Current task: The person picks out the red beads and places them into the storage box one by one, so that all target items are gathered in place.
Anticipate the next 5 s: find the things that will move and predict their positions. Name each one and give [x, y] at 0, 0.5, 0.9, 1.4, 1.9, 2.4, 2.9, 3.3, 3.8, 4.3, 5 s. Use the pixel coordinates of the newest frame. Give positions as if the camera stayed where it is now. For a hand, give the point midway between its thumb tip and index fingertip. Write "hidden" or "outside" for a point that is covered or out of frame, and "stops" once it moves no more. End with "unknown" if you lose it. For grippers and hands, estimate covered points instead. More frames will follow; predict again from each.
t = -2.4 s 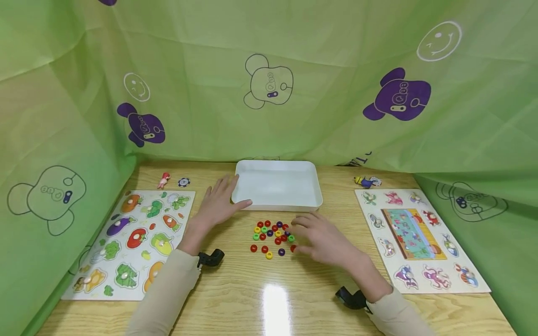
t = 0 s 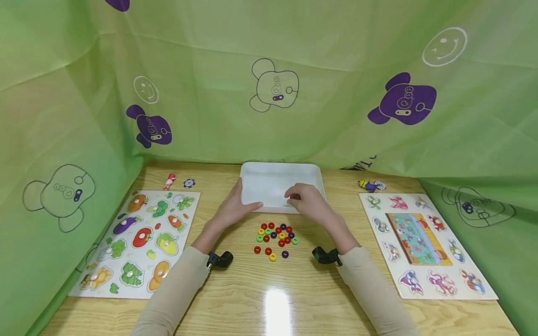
red bead: [289, 229] [289, 230] [289, 230] [298, 197] [299, 191] stops
red bead: [288, 240] [288, 240] [288, 240] [288, 240] [288, 240] [288, 240] [288, 240] [288, 240] [287, 239] [294, 210] [297, 193]
right hand: [292, 200] [290, 230] [290, 231] [298, 201] [302, 194] [301, 191] [293, 224] [291, 243] [287, 243] [294, 214] [299, 197]

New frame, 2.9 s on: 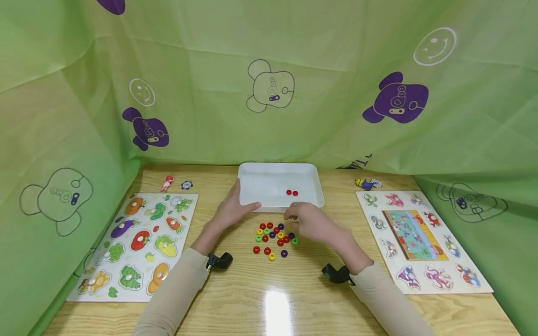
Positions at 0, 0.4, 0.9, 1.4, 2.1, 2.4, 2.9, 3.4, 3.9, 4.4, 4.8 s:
red bead: [286, 240] [286, 240] [285, 238] [292, 209] [295, 193] stops
red bead: [280, 243] [280, 243] [280, 243] [280, 243] [280, 243] [280, 243] [280, 243] [280, 243] [279, 242] [281, 227] [288, 203]
right hand: [291, 223] [289, 242] [285, 242] [292, 213] [296, 197] [297, 197] [294, 203] [284, 241] [280, 246] [282, 234] [290, 207]

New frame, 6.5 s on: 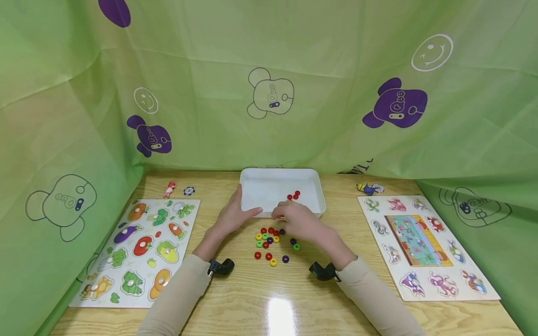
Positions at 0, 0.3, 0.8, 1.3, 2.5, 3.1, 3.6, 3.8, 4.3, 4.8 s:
red bead: [276, 233] [276, 232] [275, 232] [278, 210] [285, 200] stops
right hand: [280, 222] [277, 234] [277, 235] [280, 213] [291, 198] [275, 226] [271, 233] [271, 232] [272, 232] [272, 223]

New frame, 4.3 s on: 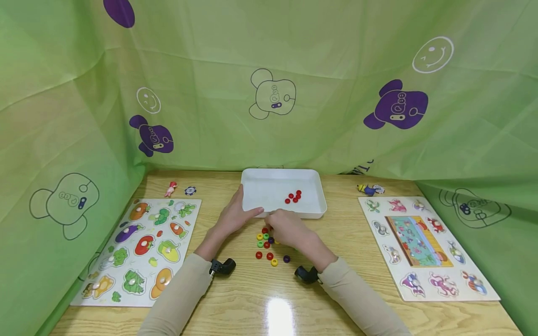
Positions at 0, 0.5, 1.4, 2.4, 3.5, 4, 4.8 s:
red bead: [270, 227] [272, 219] [280, 199] stops
red bead: [265, 231] [265, 231] [265, 231] [265, 231] [265, 229] [269, 224] [291, 199]
right hand: [274, 232] [274, 223] [283, 204] [271, 225] [266, 232] [268, 230] [293, 205]

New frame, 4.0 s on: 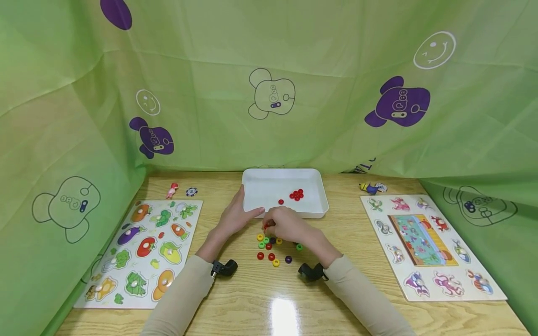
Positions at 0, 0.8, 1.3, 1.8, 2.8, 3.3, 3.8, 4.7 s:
red bead: [270, 224] [292, 199] stops
red bead: [268, 246] [268, 246] [268, 246] [268, 246] [270, 245] [276, 223] [288, 202] [287, 202]
right hand: [269, 230] [294, 205] [293, 201] [280, 232] [273, 251] [277, 230] [289, 206] [289, 203]

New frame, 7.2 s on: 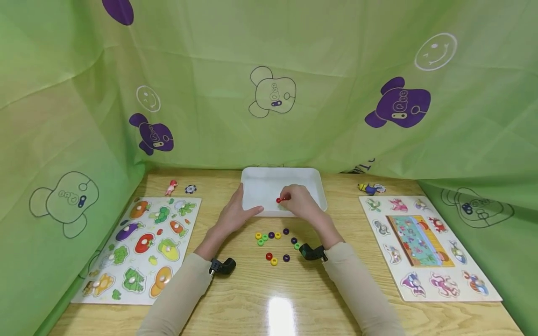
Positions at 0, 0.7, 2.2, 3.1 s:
red bead: [269, 256] [269, 256] [266, 259] [276, 222]
right hand: [286, 203] [288, 202] [268, 265] [277, 227]

